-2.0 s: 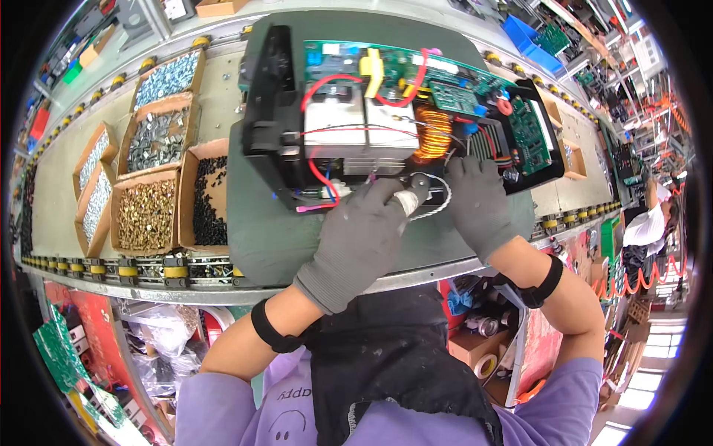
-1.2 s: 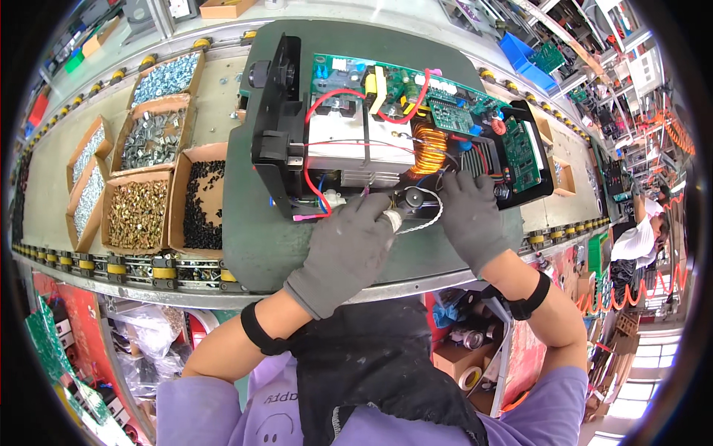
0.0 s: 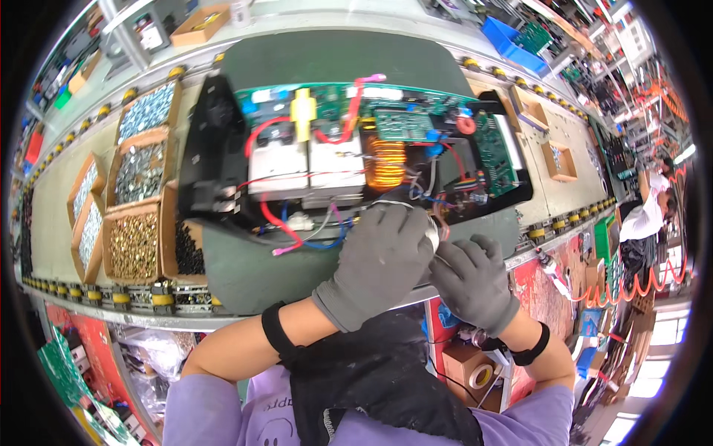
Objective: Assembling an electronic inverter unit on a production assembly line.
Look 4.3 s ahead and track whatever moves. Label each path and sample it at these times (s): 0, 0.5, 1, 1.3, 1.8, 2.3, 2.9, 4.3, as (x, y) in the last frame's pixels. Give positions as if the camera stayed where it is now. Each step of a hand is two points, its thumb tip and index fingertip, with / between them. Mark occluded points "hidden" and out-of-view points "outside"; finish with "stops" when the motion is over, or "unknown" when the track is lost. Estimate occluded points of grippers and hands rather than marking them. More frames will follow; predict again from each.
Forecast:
black open inverter unit with circuit boards: (356, 158) (353, 166) (293, 169) (291, 170) (297, 157) (311, 164) (311, 164) (296, 167)
teal-handled pliers: hidden hidden (484, 195) (525, 188) (512, 253) (430, 307) (437, 297) hidden
left hand: (414, 247)/(414, 234) (407, 223)/(403, 219) (371, 231)/(364, 227) (374, 224)/(370, 221) (384, 217)/(375, 211) (401, 291)/(408, 282) (411, 281)/(419, 298) (373, 246)/(366, 235)
right hand: (441, 270)/(440, 257) (500, 197)/(498, 185) (488, 193)/(489, 186) (534, 173)/(537, 165) (516, 245)/(522, 231) (442, 304)/(429, 275) (462, 383)/(447, 303) (406, 221)/(380, 184)

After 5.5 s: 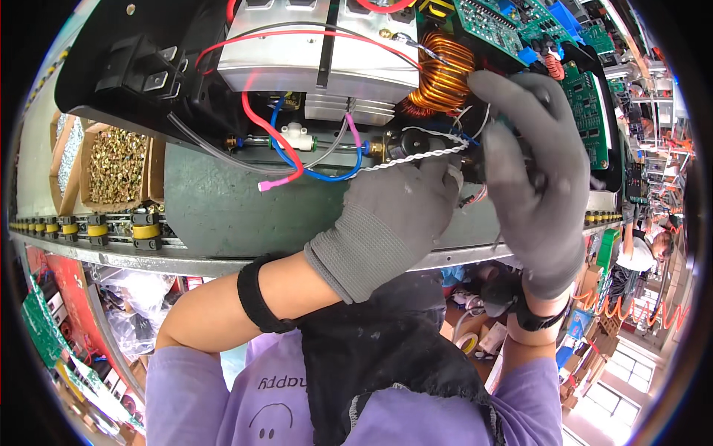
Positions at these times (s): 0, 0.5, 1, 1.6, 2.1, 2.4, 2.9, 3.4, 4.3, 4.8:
black open inverter unit with circuit boards: (379, 72) (382, 73) (380, 72) (381, 72) (379, 73) (381, 75) (381, 76) (377, 73) (401, 64) (526, 102)
teal-handled pliers: hidden (486, 198) (492, 176) (495, 174) (496, 163) (478, 203) (488, 196) (490, 154) hidden hidden
red and silver pneumatic screwdriver: (572, 265) (572, 265) (572, 265) (572, 265) (572, 265) (572, 265) (572, 265) (572, 265) (572, 265) (560, 257)
left hand: (441, 192)/(437, 164) (439, 197)/(436, 177) (435, 196)/(436, 175) (436, 197)/(434, 179) (437, 193)/(437, 170) (437, 196)/(435, 180) (436, 197)/(441, 172) (429, 194)/(433, 174) (441, 163)/(437, 152) (519, 214)/(517, 205)
right hand: (502, 151)/(488, 105) (491, 249)/(488, 230) (505, 189)/(493, 168) (513, 191)/(504, 169) (521, 156)/(507, 136) (470, 241)/(474, 226) (495, 228)/(493, 207) (520, 144)/(504, 125) (539, 171)/(549, 153) (550, 264)/(559, 253)

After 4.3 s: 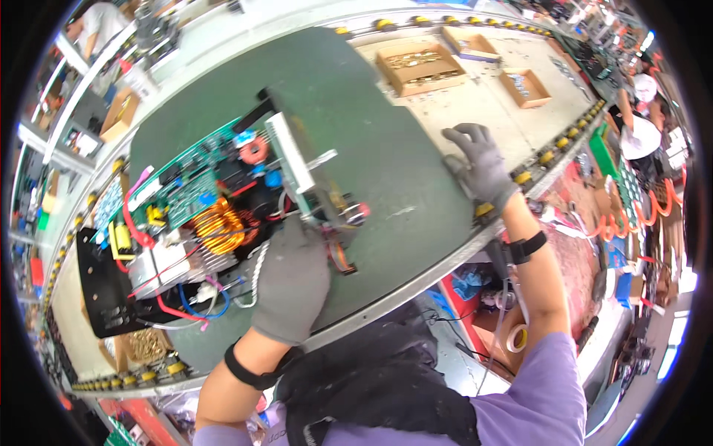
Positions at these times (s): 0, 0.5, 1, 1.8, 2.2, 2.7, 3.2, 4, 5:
black open inverter unit with circuit boards: (212, 223) (303, 172) (220, 228) stops
red and silver pneumatic screwdriver: (554, 217) (547, 212) (391, 280) (380, 261) (350, 278) (293, 347) (294, 356) (322, 357) (370, 339)
brass screw: hidden hidden hidden hidden hidden hidden (225, 322) (248, 324) (313, 249)
left hand: (316, 244)/(310, 237) (423, 235)/(419, 226) (276, 344)/(272, 322) (159, 329)/(152, 321) (156, 330)/(154, 324) (144, 333)/(151, 317) (215, 322)/(236, 314) (233, 334)/(256, 312) (212, 341)/(248, 326)
right hand: (454, 158)/(450, 134) (546, 222)/(548, 204) (427, 276)/(416, 251) (419, 269)/(410, 240) (389, 285)/(383, 257) (334, 353)/(338, 313) (317, 367)/(318, 328) (334, 365)/(329, 333) (405, 356)/(361, 309)

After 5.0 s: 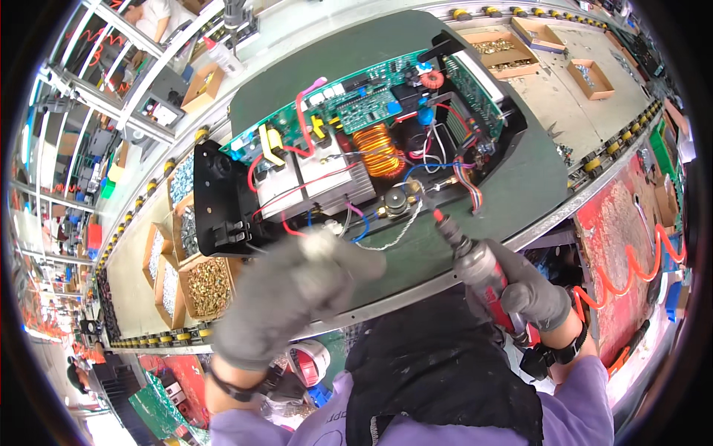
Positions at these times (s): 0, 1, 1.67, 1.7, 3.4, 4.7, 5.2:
black open inverter unit with circuit boards: (356, 151) (368, 152) (368, 154) (367, 153) (369, 150) (405, 130) (384, 146)
red and silver pneumatic screwdriver: (479, 270) (468, 204) (473, 193) (472, 193) (476, 298) (500, 277) (505, 288)
brass screw: hidden hidden hidden hidden (412, 226) (455, 192) (465, 206)
left hand: (338, 252)/(362, 255) (441, 30)/(424, 29) (436, 29)/(410, 33) (435, 29)/(410, 34) (404, 209)/(413, 182) (401, 176)/(404, 161) (404, 158)/(408, 145)
right hand: (506, 292)/(455, 263) (462, 213)/(452, 209) (478, 188)/(460, 215) (479, 187)/(460, 213) (492, 318)/(451, 297) (506, 303)/(479, 270) (512, 315)/(487, 286)

